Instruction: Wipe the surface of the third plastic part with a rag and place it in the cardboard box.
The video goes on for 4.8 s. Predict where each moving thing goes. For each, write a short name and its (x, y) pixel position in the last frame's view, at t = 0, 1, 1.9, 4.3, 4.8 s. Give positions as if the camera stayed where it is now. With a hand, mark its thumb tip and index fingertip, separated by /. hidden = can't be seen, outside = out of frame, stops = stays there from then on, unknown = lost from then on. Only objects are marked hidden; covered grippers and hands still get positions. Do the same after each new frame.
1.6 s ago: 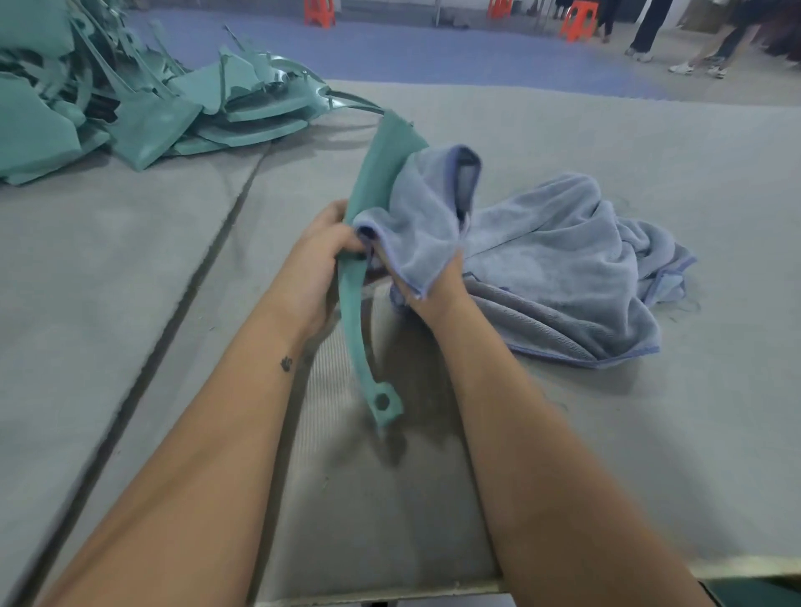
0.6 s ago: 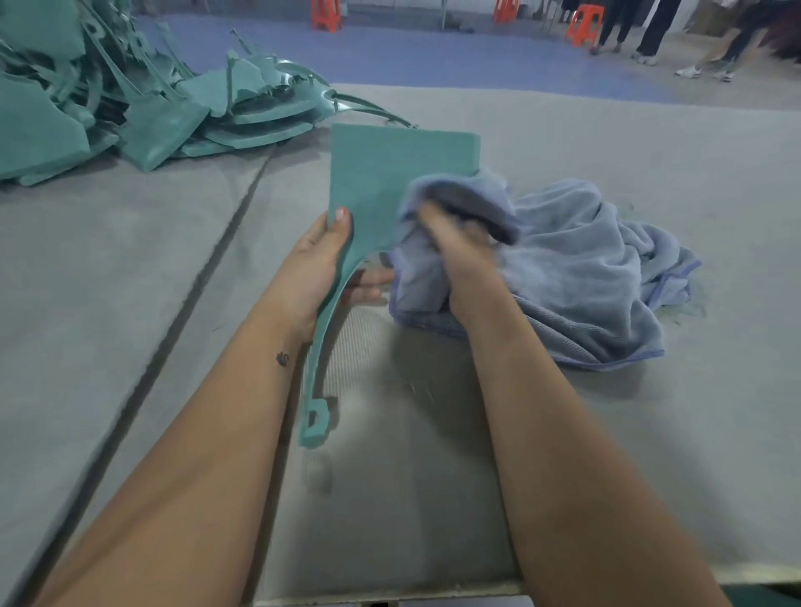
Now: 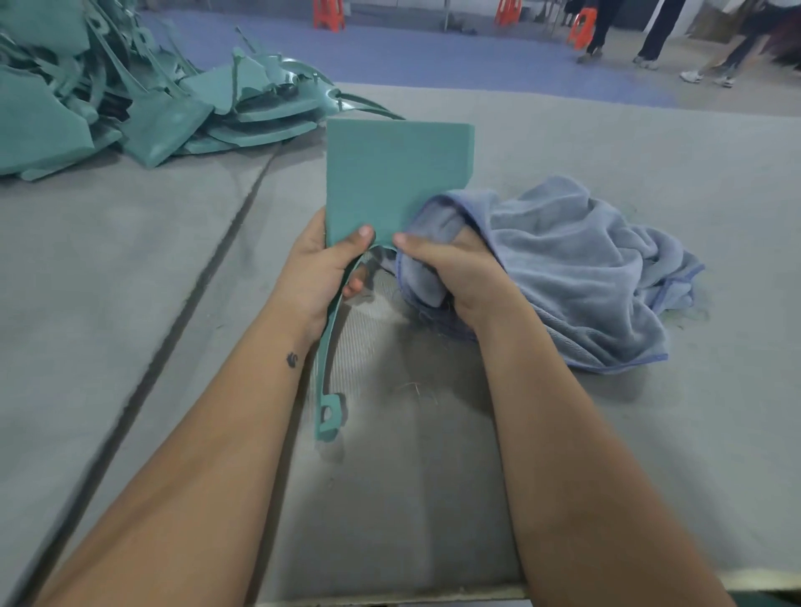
teal plastic part with long curved arm: (386, 181) (370, 192) (372, 201) (391, 225) (384, 224)
left hand: (370, 227)/(366, 204) (353, 230)/(351, 219) (351, 234)/(351, 231) (385, 243)/(395, 213) (381, 245)/(392, 226)
right hand: (398, 223)/(404, 226) (487, 193)/(447, 206) (474, 210)/(460, 217) unknown

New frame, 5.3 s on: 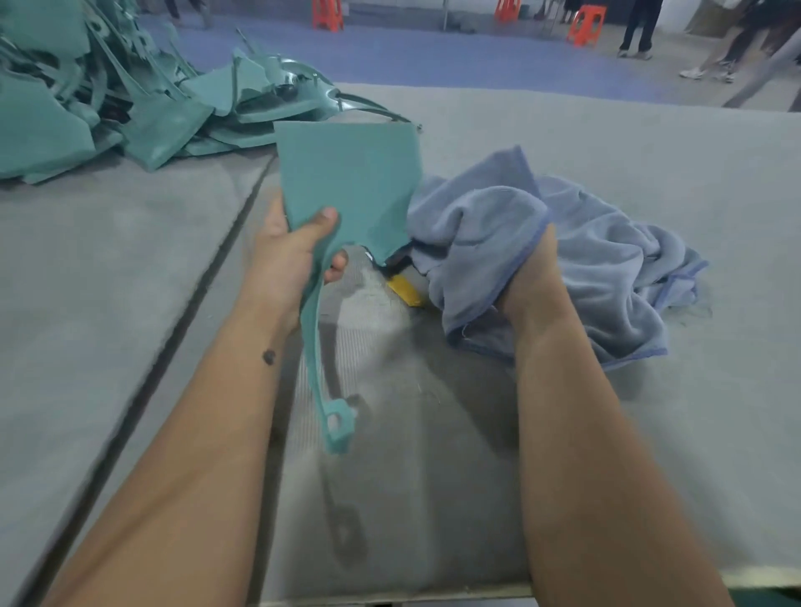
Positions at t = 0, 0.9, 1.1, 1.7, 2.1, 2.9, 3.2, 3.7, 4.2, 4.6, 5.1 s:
teal plastic part with long curved arm: (348, 188) (366, 226) (362, 193) (235, 217) (299, 203) (316, 204) (323, 222) (315, 203) (314, 202) (332, 213) (376, 245)
blue-grey rag: (569, 257) (549, 272) (547, 270) (548, 269) (553, 270) (562, 267) (577, 265) (560, 268) (564, 267) (582, 266) (597, 266)
left hand: (334, 213)/(325, 185) (332, 195)/(392, 213) (349, 210)/(369, 203) (264, 230)/(256, 210) (353, 222)/(348, 218) (362, 230)/(359, 222) (357, 246)/(356, 237) (371, 227)/(375, 218) (358, 229)/(356, 219) (369, 246)/(369, 237) (335, 203)/(368, 225)
right hand: (449, 194)/(458, 229) (386, 220)/(396, 196) (367, 253)/(372, 260) (369, 279)/(389, 291) (382, 226)/(376, 218) (455, 201)/(485, 205) (494, 200)/(515, 205) (405, 219)/(413, 213) (451, 196)/(453, 182) (514, 189)/(503, 185) (555, 197)/(533, 196)

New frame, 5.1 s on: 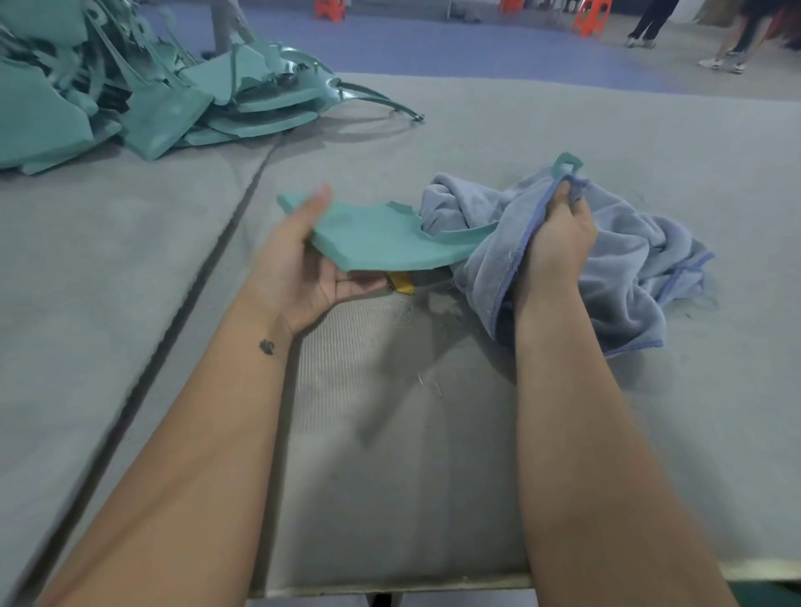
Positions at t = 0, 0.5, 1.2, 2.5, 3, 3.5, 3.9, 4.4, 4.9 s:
teal plastic part with long curved arm: (376, 235) (344, 171) (369, 237) (404, 213) (319, 213) (310, 217) (303, 171) (305, 206) (327, 174)
blue-grey rag: (601, 257) (553, 262) (563, 264) (573, 259) (548, 265) (538, 263) (531, 261) (547, 263) (543, 262)
left hand: (334, 191)/(368, 215) (346, 203)/(360, 187) (343, 217)/(350, 216) (371, 206)/(383, 202) (285, 167)/(372, 167) (296, 178)/(361, 179) (290, 196)/(341, 188) (251, 188)/(294, 170) (289, 184)/(336, 173)
right hand: (558, 186)/(535, 185) (428, 192)/(405, 187) (425, 195)/(405, 185) (496, 180)/(444, 172) (341, 214)/(349, 177) (330, 223)/(342, 213) (299, 261)/(307, 249) (407, 208)/(396, 217) (370, 233)/(372, 185)

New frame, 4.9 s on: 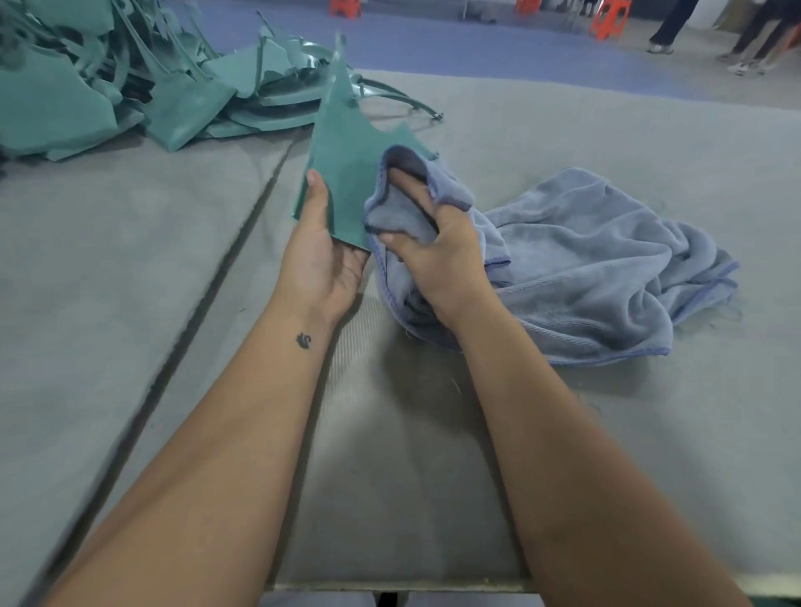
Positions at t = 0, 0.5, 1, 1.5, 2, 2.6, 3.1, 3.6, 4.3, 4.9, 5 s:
teal plastic part with long curved arm: (353, 169) (322, 161) (378, 194) (369, 162) (378, 159) (353, 191) (348, 183) (343, 174) (377, 198) (680, 256) outside
blue-grey rag: (569, 265) (576, 265) (578, 264) (585, 263) (582, 261) (597, 261) (598, 263) (610, 295) stops
left hand: (314, 178)/(362, 168) (268, 181)/(321, 163) (349, 204)/(358, 204) (351, 190)/(348, 157) (327, 173)/(379, 161) (299, 180)/(317, 166) unknown
right hand: (393, 230)/(396, 182) (425, 201)/(418, 196) (453, 231)/(450, 190) (436, 203)/(453, 180) (415, 197)/(424, 188) (479, 204)/(496, 213) (454, 189)/(426, 193) (487, 179)/(487, 188) (456, 208)/(459, 244) outside outside

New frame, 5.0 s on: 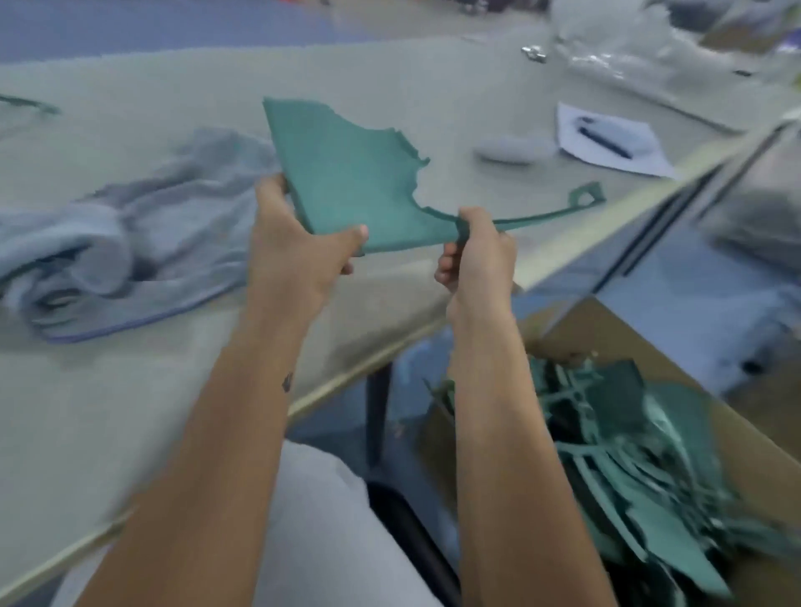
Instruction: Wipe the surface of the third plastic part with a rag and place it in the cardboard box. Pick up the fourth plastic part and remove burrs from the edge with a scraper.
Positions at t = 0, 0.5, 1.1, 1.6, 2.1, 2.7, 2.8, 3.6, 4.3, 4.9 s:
teal plastic part with long curved arm: (357, 181) (591, 391) (532, 421) hidden hidden hidden hidden hidden hidden hidden
blue-grey rag: (144, 238) (144, 238) (144, 238) (144, 238) (144, 238) (158, 194) (144, 186) (251, 175) stops
yellow-handled scraper: hidden hidden hidden hidden hidden hidden hidden (35, 266) outside outside
left hand: (360, 224)/(303, 178) (567, 416)/(556, 385) (530, 421)/(530, 423) (440, 212)/(464, 208) (31, 236)/(48, 226) outside outside outside outside outside
right hand: (456, 215)/(457, 231) (664, 438)/(667, 445) (630, 451)/(639, 446) (471, 190)/(482, 184) outside outside outside (15, 260)/(53, 259) outside outside

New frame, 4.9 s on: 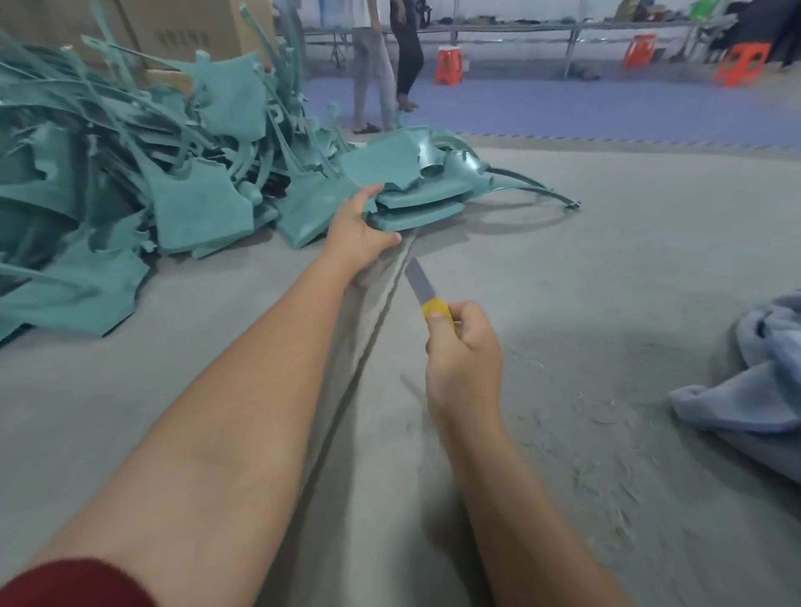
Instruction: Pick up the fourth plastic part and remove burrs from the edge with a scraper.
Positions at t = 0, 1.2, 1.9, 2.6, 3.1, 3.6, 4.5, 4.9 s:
yellow-handled scraper: (433, 307) (667, 339) (707, 359) (692, 357) (741, 398) (714, 419) (680, 385) (677, 392)
teal plastic part with long curved arm: (382, 163) (535, 241) (628, 354) (623, 342) (624, 333) (661, 367) (559, 344) (526, 323)
bunch of teal plastic parts: (419, 194) (575, 328) outside stops
left hand: (400, 238)/(381, 191) (571, 355)/(562, 304) (501, 401)/(546, 394) (547, 407)/(510, 308) (507, 376)/(538, 317) (576, 367)/(576, 356) (539, 384)/(528, 341) (485, 351)/(492, 324)
right hand: (438, 307)/(435, 332) (652, 361)/(656, 359) (670, 374)/(677, 397) (675, 372)/(686, 363) (766, 357)/(711, 373) (753, 361)/(766, 397) (666, 354)/(656, 386) (674, 373)/(671, 401)

